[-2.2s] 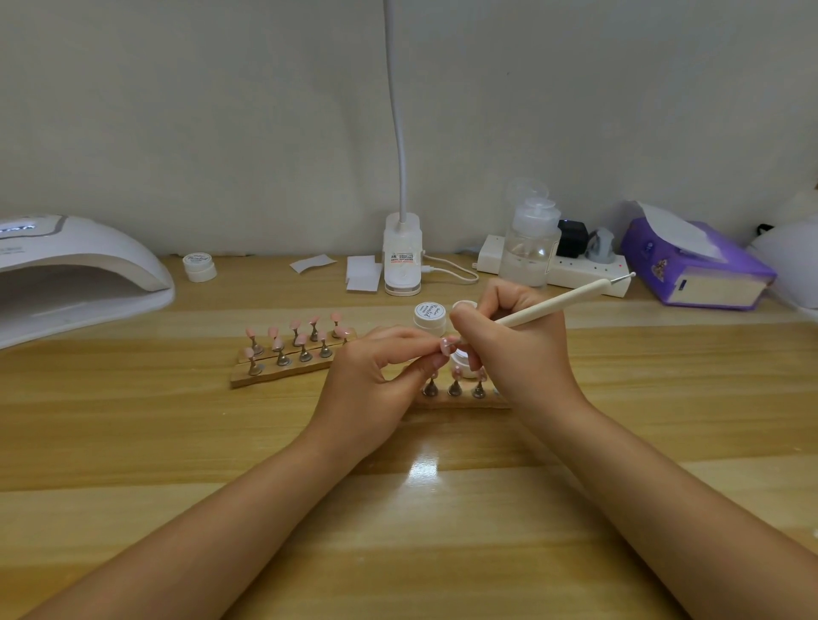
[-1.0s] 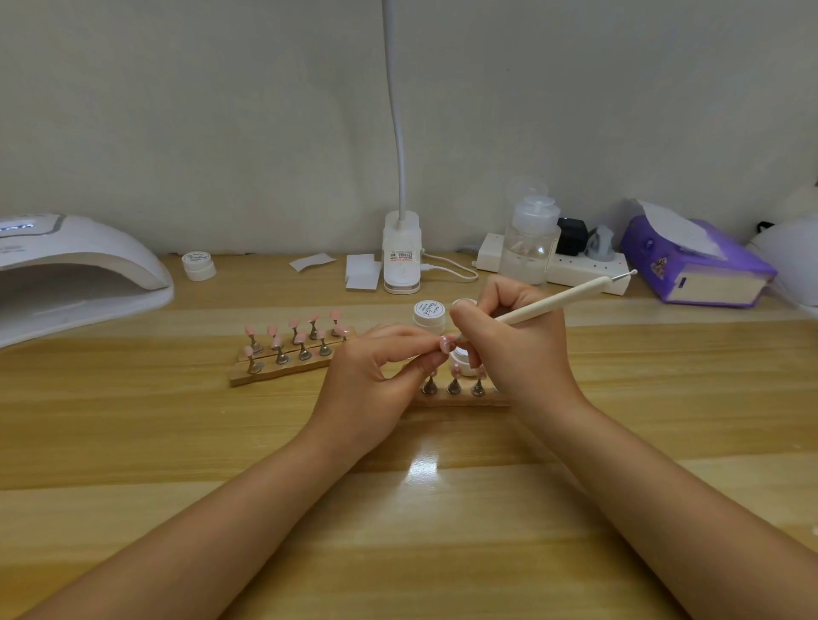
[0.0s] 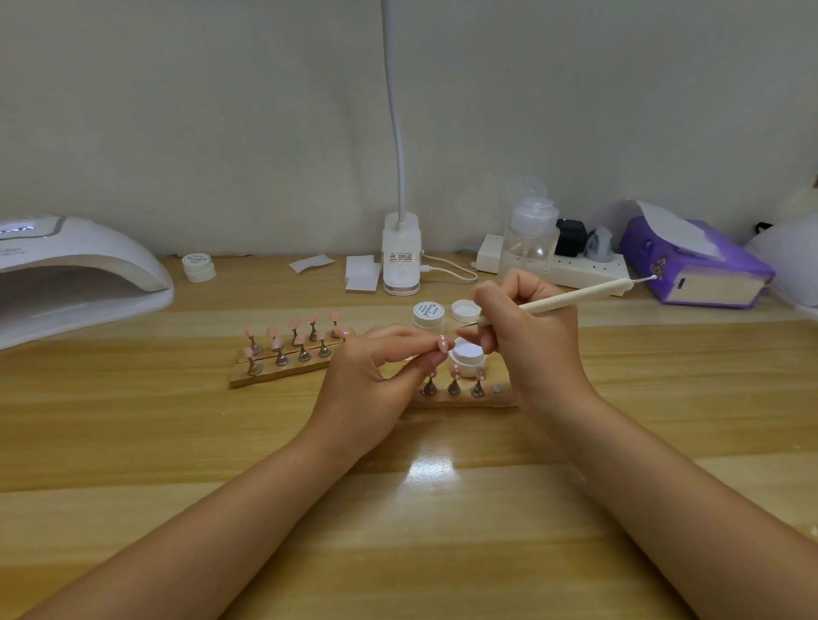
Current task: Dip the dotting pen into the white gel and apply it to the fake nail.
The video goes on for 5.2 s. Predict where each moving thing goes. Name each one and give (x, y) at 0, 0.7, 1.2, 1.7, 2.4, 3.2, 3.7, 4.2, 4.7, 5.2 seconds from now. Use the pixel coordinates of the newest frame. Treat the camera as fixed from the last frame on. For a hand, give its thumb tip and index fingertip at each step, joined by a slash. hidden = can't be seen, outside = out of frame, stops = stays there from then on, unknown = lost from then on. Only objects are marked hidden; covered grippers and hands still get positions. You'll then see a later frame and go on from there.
cream dotting pen: (560, 302) (538, 313) (527, 312) (528, 311) (549, 305) (545, 306) (541, 310) stops
right hand: (464, 289)/(494, 314) (460, 296)/(492, 331) (454, 305)/(487, 339) (455, 305)/(488, 339) (481, 279)/(502, 327) (447, 293)/(485, 326) (444, 302)/(476, 331) stops

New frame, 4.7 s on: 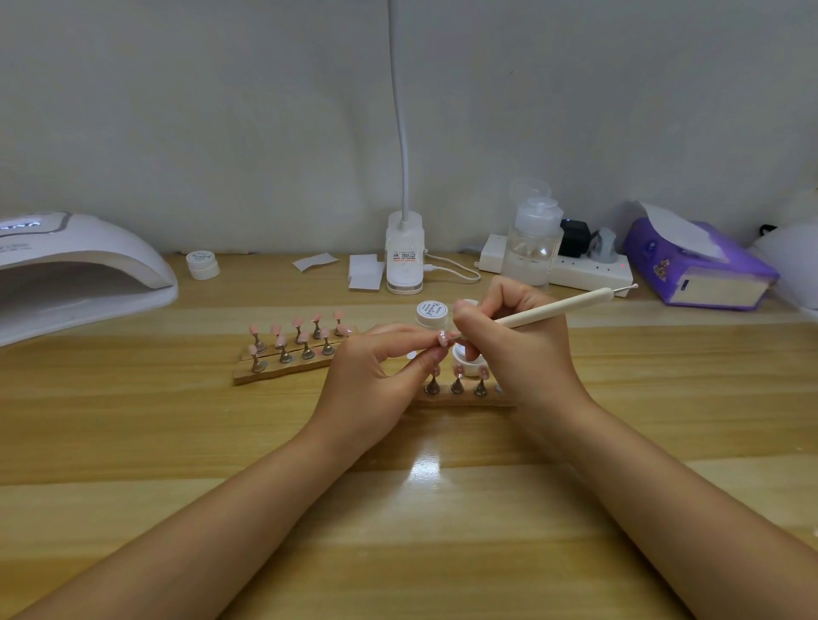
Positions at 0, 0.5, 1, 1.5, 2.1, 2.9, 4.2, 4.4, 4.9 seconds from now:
cream dotting pen: (544, 312) (544, 311) (544, 311) (544, 311) (548, 312) (502, 365) (578, 402) (577, 401) (635, 354)
pink fake nail with white dots on metal stand: (442, 339) (443, 339) (443, 339) (443, 339) (444, 339) (432, 333) (506, 377) stops
left hand: (447, 347)/(459, 317) (446, 347)/(460, 319) (446, 348)/(460, 322) (446, 348)/(460, 323) (445, 347)/(459, 319) (430, 345)/(450, 326) (467, 397)/(456, 312) stops
right hand: (449, 304)/(480, 330) (447, 304)/(479, 329) (448, 304)/(478, 330) (449, 305)/(477, 329) (452, 302)/(481, 328) (417, 335)/(446, 306) (498, 373)/(508, 355) (498, 376)/(509, 358) (584, 315)/(549, 308)

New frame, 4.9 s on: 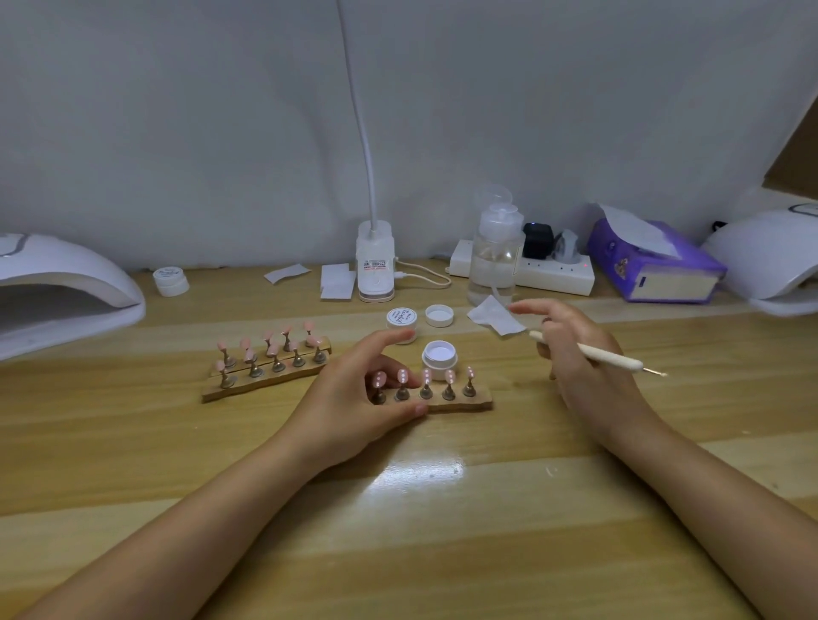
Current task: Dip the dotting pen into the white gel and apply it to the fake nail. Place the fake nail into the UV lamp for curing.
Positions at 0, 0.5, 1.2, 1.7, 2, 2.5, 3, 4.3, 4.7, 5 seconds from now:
cream dotting pen: (588, 352) (506, 401) (501, 396) (501, 396) (501, 396) (501, 396) (501, 396) hidden hidden hidden
pink fake nail with white dots on metal stand: (469, 376) (459, 339) (459, 335) (557, 292) (730, 234) outside outside (816, 300) (816, 292) (814, 293)
wooden nail holder strip with dotted nails: (428, 399) (423, 374) (421, 370) (510, 330) (690, 282) (768, 301) (768, 280) (787, 287) stops
left hand: (430, 406)/(424, 330) (423, 385)/(400, 306) (428, 382)/(404, 299) (519, 339)/(496, 257) (718, 279)/(659, 219) (786, 299)/(752, 239) (761, 258)/(713, 225) (797, 284)/outside (795, 281)/outside (794, 279)/outside
right hand: (539, 316)/(507, 311) (496, 384)/(477, 364) (511, 356)/(481, 346) (611, 284)/(589, 283) (741, 247)/(746, 270) outside/(804, 280) outside/(811, 285) outside unknown

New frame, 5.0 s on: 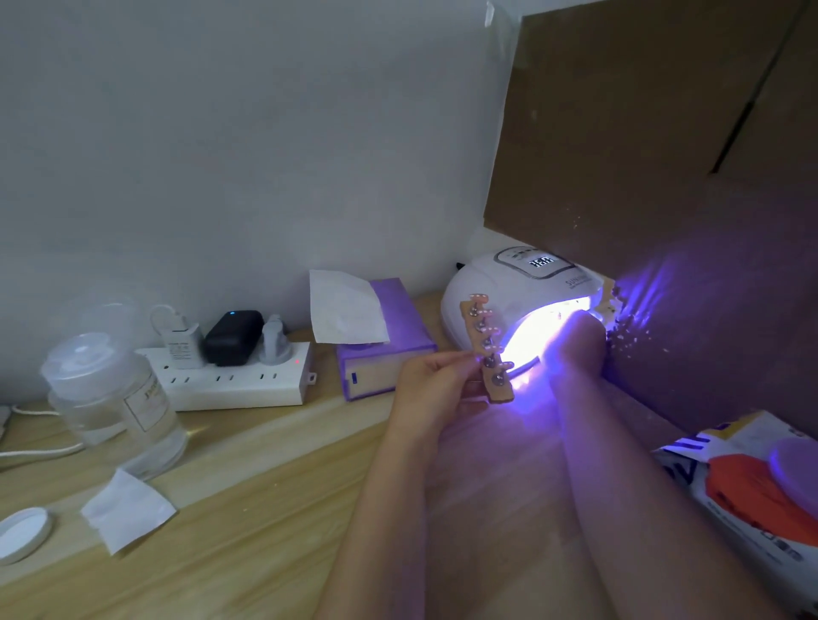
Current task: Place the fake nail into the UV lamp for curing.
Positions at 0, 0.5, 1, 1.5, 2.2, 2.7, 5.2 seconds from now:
wooden nail holder strip with dotted nails: (487, 352) (488, 348) (482, 346) (520, 333) (564, 358) (554, 330) (549, 347)
left hand: (484, 357)/(506, 357) (486, 356)/(504, 357) (482, 353)/(495, 353) (491, 332)/(506, 349) (463, 349)/(464, 333) (448, 363)/(463, 336) unknown

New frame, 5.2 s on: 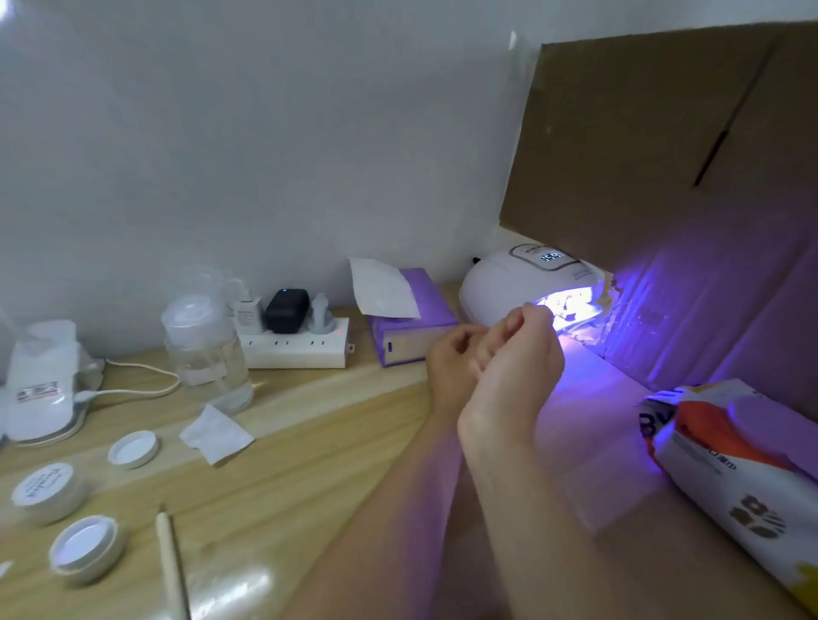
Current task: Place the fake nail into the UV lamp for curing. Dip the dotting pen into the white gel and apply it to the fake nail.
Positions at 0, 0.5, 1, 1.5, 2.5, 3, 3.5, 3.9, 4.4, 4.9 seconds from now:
cream dotting pen: (173, 575) (173, 575) (173, 575) (177, 580) (141, 504) (134, 533) (197, 510) (255, 468) (269, 465) (214, 440)
right hand: (508, 319)/(513, 342) (382, 272)/(399, 328) (144, 471)/(181, 529) (97, 577)/(148, 558) (147, 500)/(63, 504) (81, 522)/(83, 515) (89, 503)/(128, 530) (188, 435)/(167, 508) (182, 439)/(195, 496) (214, 437)/(167, 412)

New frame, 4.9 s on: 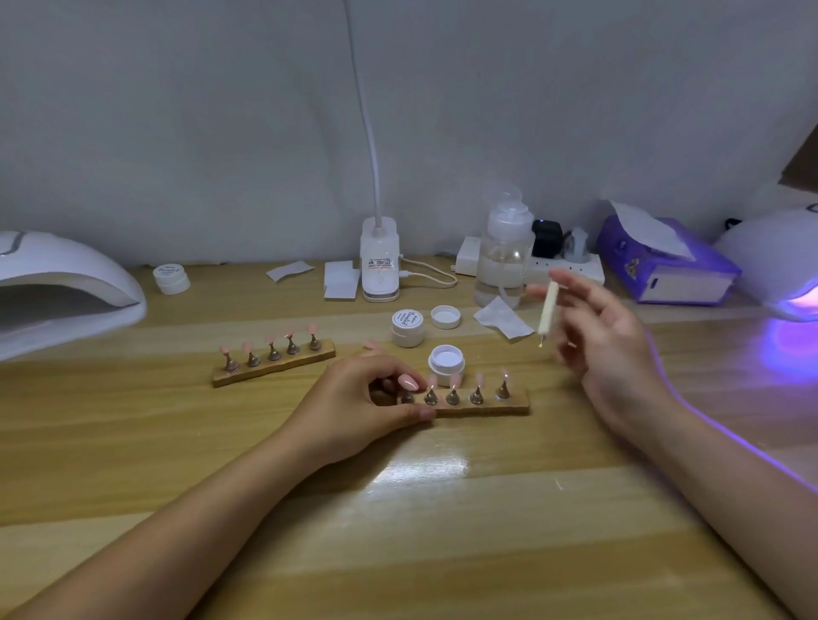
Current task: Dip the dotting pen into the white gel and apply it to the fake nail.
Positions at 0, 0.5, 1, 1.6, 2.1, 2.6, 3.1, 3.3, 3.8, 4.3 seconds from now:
cream dotting pen: (548, 311) (571, 267) (491, 293) (479, 305) (486, 294) (513, 272) (511, 265) (535, 279) (554, 383) (548, 380)
pink fake nail on metal stand: (408, 384) (407, 385) (409, 384) (409, 384) (408, 382) (404, 377) (412, 387) (414, 384) (448, 414) (448, 417)
left hand: (436, 412)/(434, 385) (424, 398)/(418, 395) (426, 395)/(421, 398) (425, 398)/(422, 394) (434, 414)/(432, 377) (421, 392)/(415, 386) (411, 391)/(418, 395) (414, 383)/(418, 387) (457, 424)/(466, 422) (449, 424)/(460, 420)
right hand: (559, 305)/(543, 273) (530, 238)/(552, 253) (435, 282)/(470, 321) (422, 301)/(461, 332) (429, 290)/(468, 328) (454, 254)/(477, 300) (450, 244)/(453, 294) (454, 262)/(452, 285) (461, 348)/(480, 376) (450, 360)/(497, 396)

